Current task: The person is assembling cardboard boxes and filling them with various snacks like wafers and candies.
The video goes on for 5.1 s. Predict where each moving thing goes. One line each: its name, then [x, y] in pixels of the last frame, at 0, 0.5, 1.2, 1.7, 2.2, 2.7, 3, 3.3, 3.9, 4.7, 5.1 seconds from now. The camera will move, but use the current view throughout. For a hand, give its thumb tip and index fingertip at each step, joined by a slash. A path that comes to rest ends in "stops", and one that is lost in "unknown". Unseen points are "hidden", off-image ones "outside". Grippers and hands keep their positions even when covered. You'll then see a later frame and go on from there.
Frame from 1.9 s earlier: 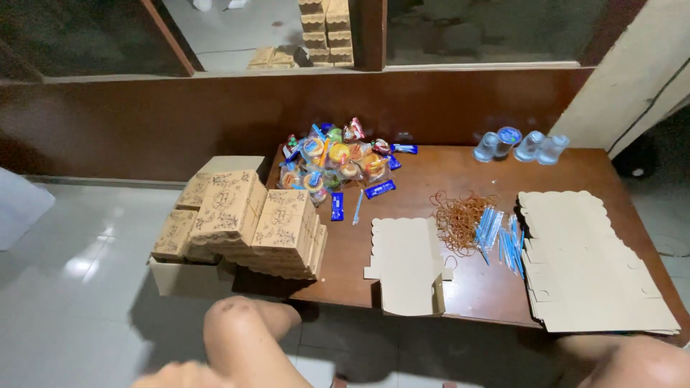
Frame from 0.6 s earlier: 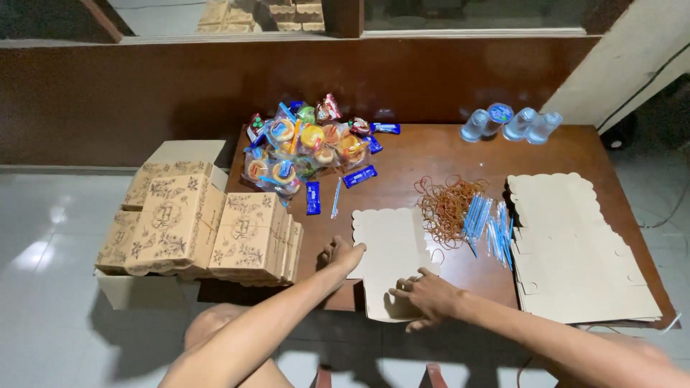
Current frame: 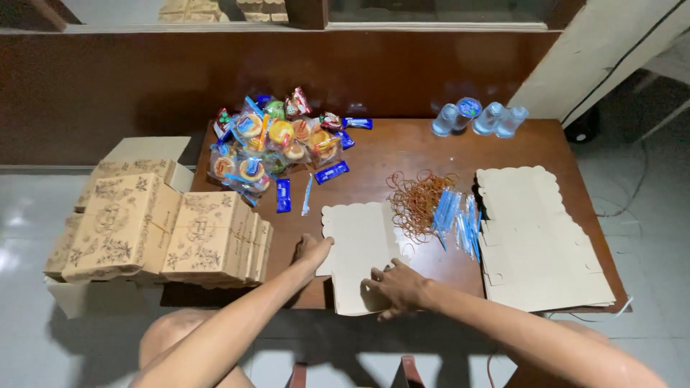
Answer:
brown cardboard snack box with scalloped lid: [361, 257] [373, 250] [373, 248] [373, 246] [374, 246] [378, 240] [378, 243] [377, 243] [380, 246] [392, 241] [393, 242]
left hand: [334, 240]/[313, 239] [336, 238]/[309, 235] [348, 244]/[325, 237] [342, 252]/[339, 249] [345, 250]/[346, 251] [351, 254]/[351, 257] [349, 262]/[352, 267] [351, 263]/[352, 266] [351, 267]/[351, 270] [358, 257]/[350, 251] [357, 254]/[356, 251]
right hand: [382, 319]/[365, 281] [390, 311]/[371, 276] [387, 303]/[369, 271] [389, 301]/[370, 271] [371, 303]/[363, 271] [373, 294]/[368, 265] [373, 294]/[371, 267] [360, 282]/[371, 266] [359, 266]/[353, 257] [370, 249]/[367, 247] [367, 243]/[370, 234]

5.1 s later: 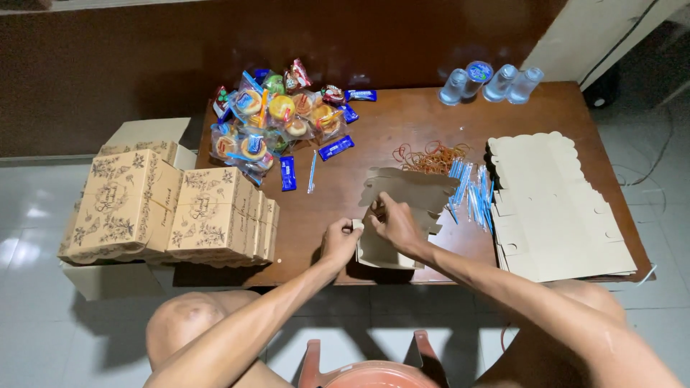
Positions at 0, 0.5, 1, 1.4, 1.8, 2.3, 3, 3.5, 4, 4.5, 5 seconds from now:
left hand: [361, 231]/[360, 228] [365, 226]/[364, 225] [374, 223]/[372, 224] [370, 223]/[370, 222] [368, 225]/[368, 223] [362, 224]/[366, 222] [362, 218]/[366, 219] [363, 221]/[367, 220] [364, 224]/[362, 222] [367, 225]/[365, 224] [371, 228]/[369, 226]
right hand: [371, 219]/[373, 209] [376, 220]/[377, 219] [376, 224]/[380, 221] [371, 219]/[374, 216] [368, 219]/[371, 216] [370, 227]/[382, 231] [372, 218]/[377, 217] stops

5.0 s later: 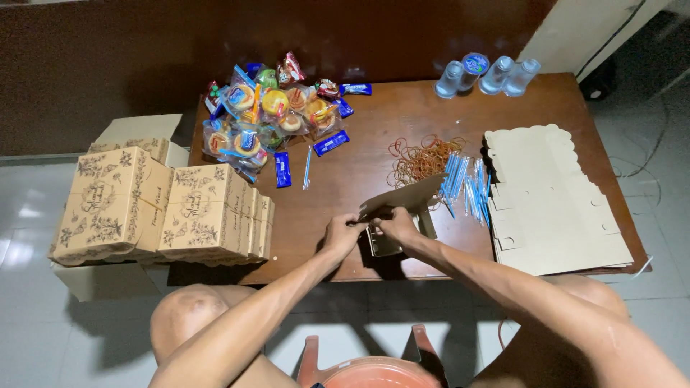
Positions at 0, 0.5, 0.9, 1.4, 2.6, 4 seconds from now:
brown cardboard snack box with scalloped lid: [400, 213] [401, 211] [401, 211] [403, 210] [375, 204] [369, 202]
left hand: [366, 224]/[365, 222] [365, 224]/[365, 221] [368, 224]/[365, 219] [369, 223]/[360, 216] [346, 209]/[334, 201] [402, 248]/[407, 225]
right hand: [370, 219]/[370, 216] [372, 219]/[373, 218] [375, 223]/[369, 221] [373, 222]/[373, 225] [413, 200]/[433, 209] [404, 207]/[406, 207]

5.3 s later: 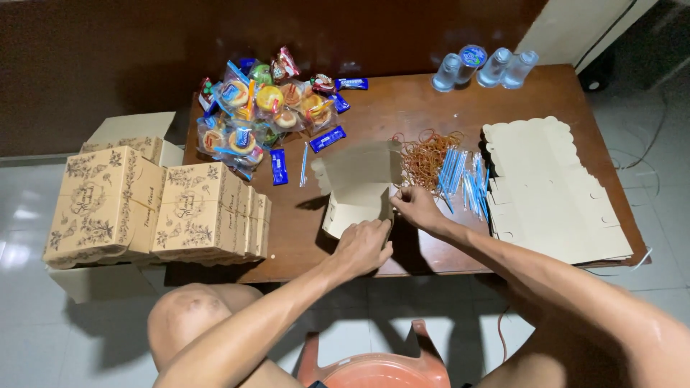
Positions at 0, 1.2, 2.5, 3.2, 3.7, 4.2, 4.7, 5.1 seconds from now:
brown cardboard snack box with scalloped lid: [360, 194] [357, 209] [344, 216] [345, 220] stops
left hand: [388, 244]/[387, 228] [384, 240]/[378, 240] [365, 221]/[365, 220] [369, 228]/[363, 229] [369, 225]/[368, 227] [373, 219]/[367, 227] [374, 223]/[360, 231] [373, 225]/[364, 233]
right hand: [391, 201]/[394, 208] [384, 221]/[390, 218] [378, 229]/[389, 221] [382, 223]/[384, 215] [380, 219]/[386, 211] [381, 220]/[387, 208] [378, 219]/[385, 209] [386, 217]/[387, 207]

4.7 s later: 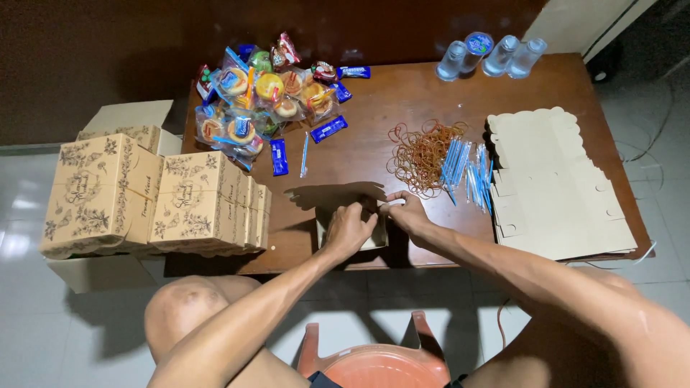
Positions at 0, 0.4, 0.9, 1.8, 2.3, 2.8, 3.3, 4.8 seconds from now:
brown cardboard snack box with scalloped lid: [347, 213] [348, 215] [345, 216] [344, 215] [343, 215] [347, 218] [349, 218] [365, 198]
left hand: [375, 215]/[360, 223] [374, 217]/[364, 225] [365, 218]/[370, 227] [368, 219]/[368, 223] [367, 218]/[370, 227] [367, 225]/[368, 234] [375, 228]/[366, 230] [322, 198]/[318, 180]
right hand: [379, 211]/[386, 201] [386, 209]/[388, 199] [382, 213]/[384, 204] [379, 212]/[381, 205] [379, 214]/[382, 206] [380, 218]/[383, 212] [371, 217]/[381, 211] [381, 188]/[374, 167]

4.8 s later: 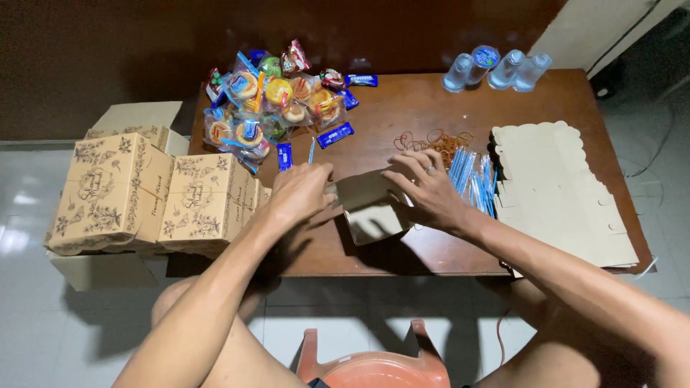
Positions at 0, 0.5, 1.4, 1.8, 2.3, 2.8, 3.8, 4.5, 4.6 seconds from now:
brown cardboard snack box with scalloped lid: [373, 205] [379, 206] [389, 208] [381, 206] [380, 206] [381, 206] [377, 206] stops
left hand: [331, 203]/[327, 186] [335, 201]/[329, 203] [372, 186]/[371, 186] [374, 177]/[374, 171] [376, 178]/[373, 171] [379, 184]/[378, 181] [374, 177]/[376, 172] [372, 179]/[368, 179] [372, 179]/[368, 179]
right hand: [390, 195]/[384, 175] [377, 223]/[362, 183] [384, 185]/[383, 182] [388, 175]/[401, 169] [381, 181]/[382, 172] [380, 184]/[383, 176] [379, 180]/[384, 171] [373, 182]/[379, 176] [373, 183]/[378, 177]

